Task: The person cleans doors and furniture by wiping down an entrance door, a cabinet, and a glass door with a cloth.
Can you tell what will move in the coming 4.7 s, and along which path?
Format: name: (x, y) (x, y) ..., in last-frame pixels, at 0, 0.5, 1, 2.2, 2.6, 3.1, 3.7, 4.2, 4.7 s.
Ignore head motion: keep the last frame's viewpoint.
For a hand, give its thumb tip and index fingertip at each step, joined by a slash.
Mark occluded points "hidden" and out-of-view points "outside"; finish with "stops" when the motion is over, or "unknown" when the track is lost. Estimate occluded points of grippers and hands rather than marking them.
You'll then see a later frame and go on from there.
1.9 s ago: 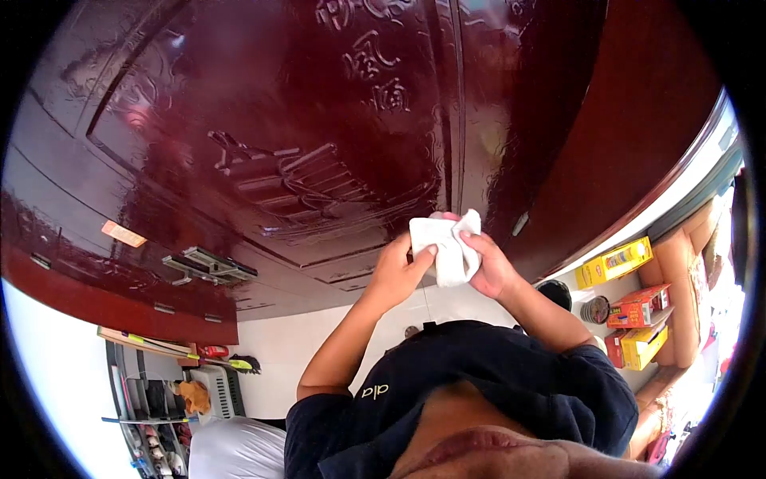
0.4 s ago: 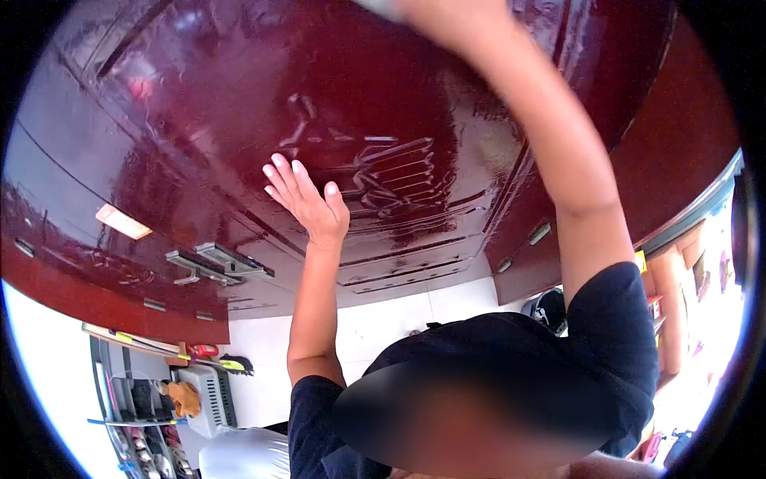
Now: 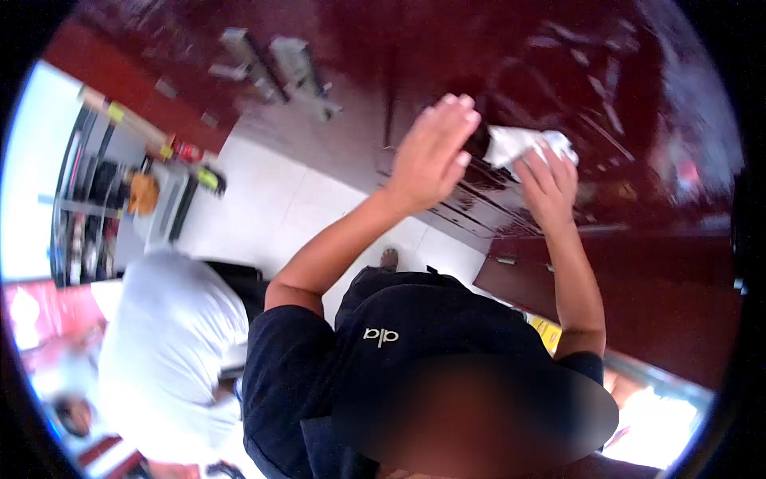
white cleaning cloth: (524, 146) (431, 197) (334, 231) outside outside outside hidden hidden hidden
left hand: (463, 154)/(472, 114) (368, 273)/(363, 256) (311, 241)/(310, 222) outside outside outside unknown
right hand: (526, 170)/(518, 160) (452, 196)/(420, 195) (335, 213)/(314, 199) (297, 60)/(285, 42) (307, 60)/(294, 40) (318, 54)/(295, 30) (312, 49)/(292, 29) (305, 50)/(286, 27) (310, 59)/(286, 33)

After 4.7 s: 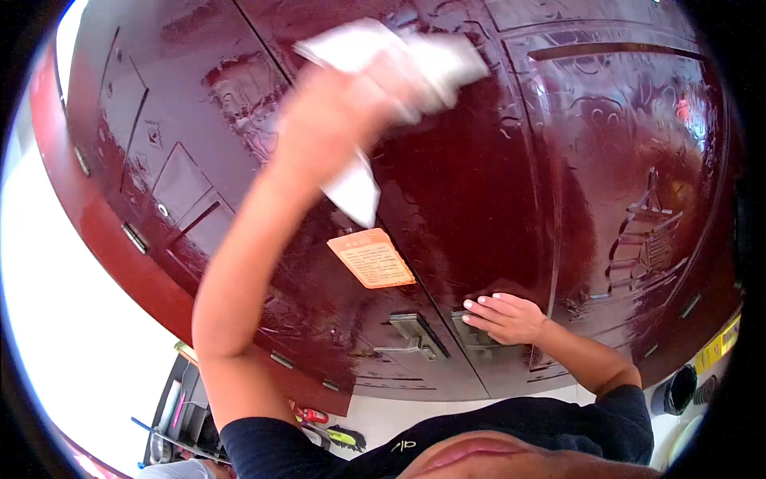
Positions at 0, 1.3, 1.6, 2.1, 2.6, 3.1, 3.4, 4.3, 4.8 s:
white cleaning cloth: (377, 84) (467, 216) (445, 320) (417, 293) (449, 352) (437, 340) (439, 327) (502, 316) (522, 350)
left hand: (362, 101)/(386, 76) (468, 232)/(489, 220) (449, 328)/(464, 315) (425, 296)/(421, 280) (456, 353)/(452, 339) (438, 351)/(432, 333) (443, 330)/(443, 317) (493, 376)/(500, 363) (480, 395)/(488, 388)
right hand: (489, 325)/(468, 315) (538, 325)/(522, 308) (540, 326)/(524, 308) (534, 322)/(515, 308) (531, 322)/(509, 310) (538, 331)/(516, 316) (535, 339)/(517, 323) (513, 315)/(502, 302) (537, 359)/(520, 350)

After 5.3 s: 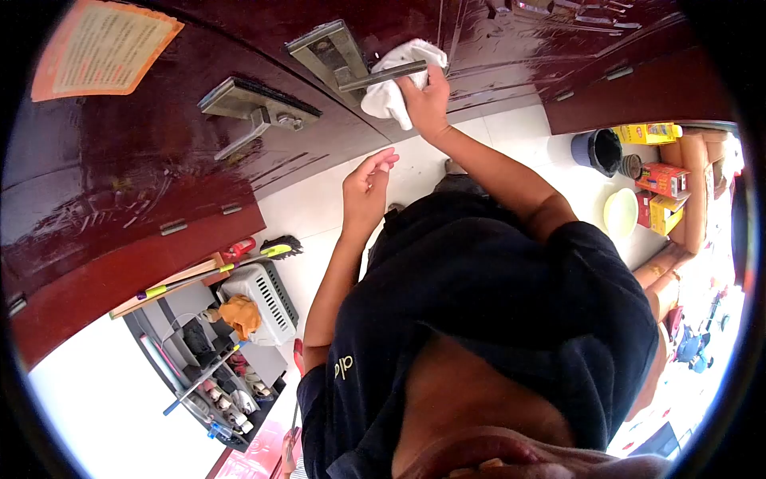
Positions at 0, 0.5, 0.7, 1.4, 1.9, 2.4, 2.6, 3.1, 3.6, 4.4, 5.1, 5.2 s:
white cleaning cloth: (397, 79) (412, 56) (410, 58) (408, 44) (394, 156) (176, 205) (162, 157) (197, 171) (130, 193) (55, 265) (86, 254) (97, 267)
left hand: (385, 164)/(392, 150) (376, 173)/(383, 160) (369, 173)/(376, 159) (400, 156)/(410, 143) (381, 166)/(365, 144) (178, 213)/(165, 206) (186, 149)/(150, 144) (217, 162)/(183, 160) (138, 174)/(112, 190) (46, 263)/(42, 264) (69, 266)/(64, 272) (78, 265)/(74, 271)
right hand: (400, 77)/(406, 60) (412, 55)/(430, 33) (424, 53)/(422, 32) (423, 43)/(414, 31) (394, 138)/(391, 129) (257, 170)/(224, 156) (253, 162)/(213, 154) (254, 164)/(213, 159) (252, 160)/(217, 153) (200, 165)/(214, 161) stops

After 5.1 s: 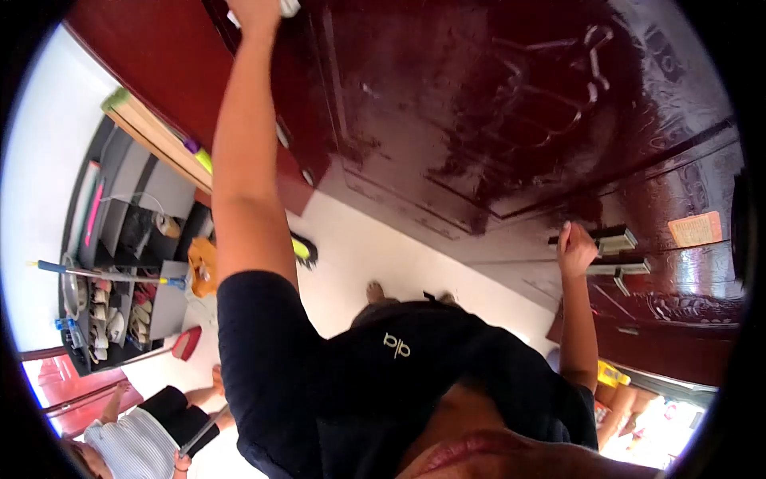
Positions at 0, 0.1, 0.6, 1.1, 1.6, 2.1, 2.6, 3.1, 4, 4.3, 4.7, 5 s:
white cleaning cloth: (283, 7) (237, 39) (322, 134) (390, 131) (402, 150) (372, 152) outside (438, 68) hidden (655, 162) (726, 153) hidden
left hand: outside outside (329, 120)/(327, 122) (394, 132)/(371, 115) (403, 144)/(376, 129) (355, 125)/(360, 124) outside (453, 73)/(418, 33) unknown
right hand: (570, 222)/(571, 234) (569, 221)/(570, 235) (565, 221)/(567, 236) (567, 221)/(569, 235) (567, 220)/(568, 232) (568, 221)/(569, 233) (567, 225)/(570, 234) (568, 226)/(571, 235) (569, 241)/(573, 241) stops

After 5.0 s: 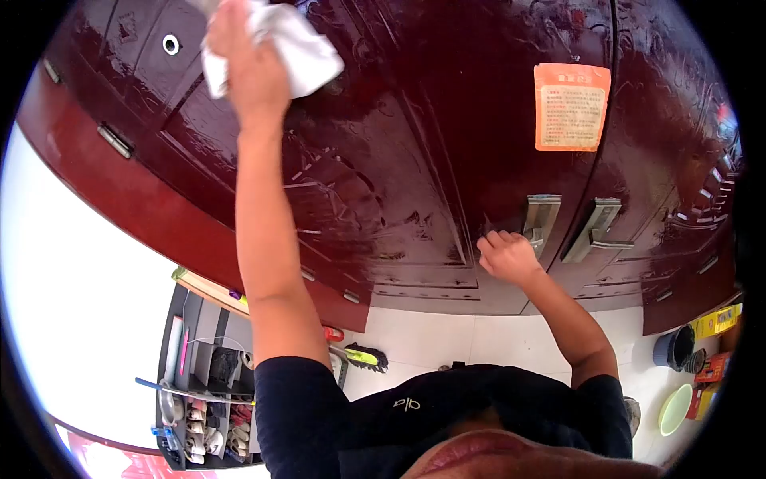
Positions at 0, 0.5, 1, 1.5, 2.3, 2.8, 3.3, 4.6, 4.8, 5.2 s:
white cleaning cloth: (273, 50) (322, 44) (286, 33) (244, 49) (171, 135) (183, 122) (323, 91) (668, 137) (629, 127) (621, 168)
left hand: (264, 35)/(239, 3) (342, 30)/outside (280, 14)/outside (243, 33)/(241, 7) (164, 122)/(157, 110) (172, 116)/(167, 107) (342, 77)/(304, 40) (531, 247)/(535, 208) (527, 240)/(527, 202) (527, 241)/(526, 203)
right hand: (486, 254)/(491, 250) (484, 255)/(489, 253) (486, 256)/(489, 252) (482, 257)/(489, 253) (478, 255)/(484, 253) (476, 255)/(485, 252) (478, 254)/(488, 251) (660, 153)/(686, 123) (611, 147)/(622, 114) (610, 180)/(606, 150)

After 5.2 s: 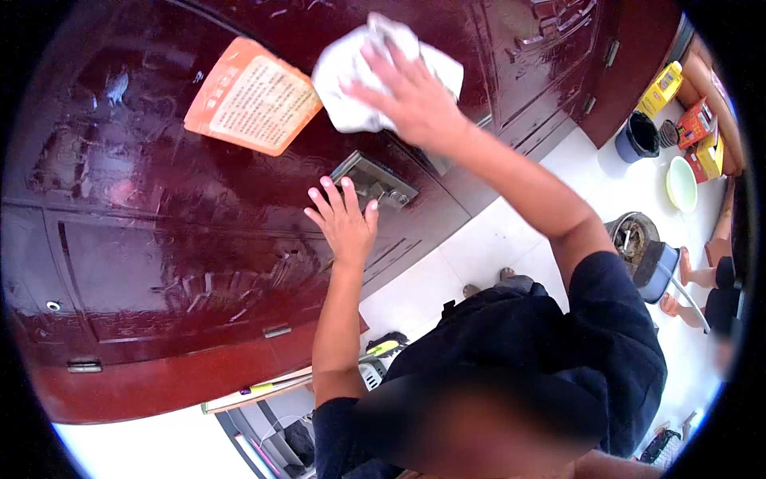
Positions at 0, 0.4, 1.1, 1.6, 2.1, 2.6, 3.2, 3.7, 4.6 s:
white cleaning cloth: (383, 78) hidden hidden (310, 275) (320, 343) (359, 373) (373, 391) (374, 410) (332, 464)

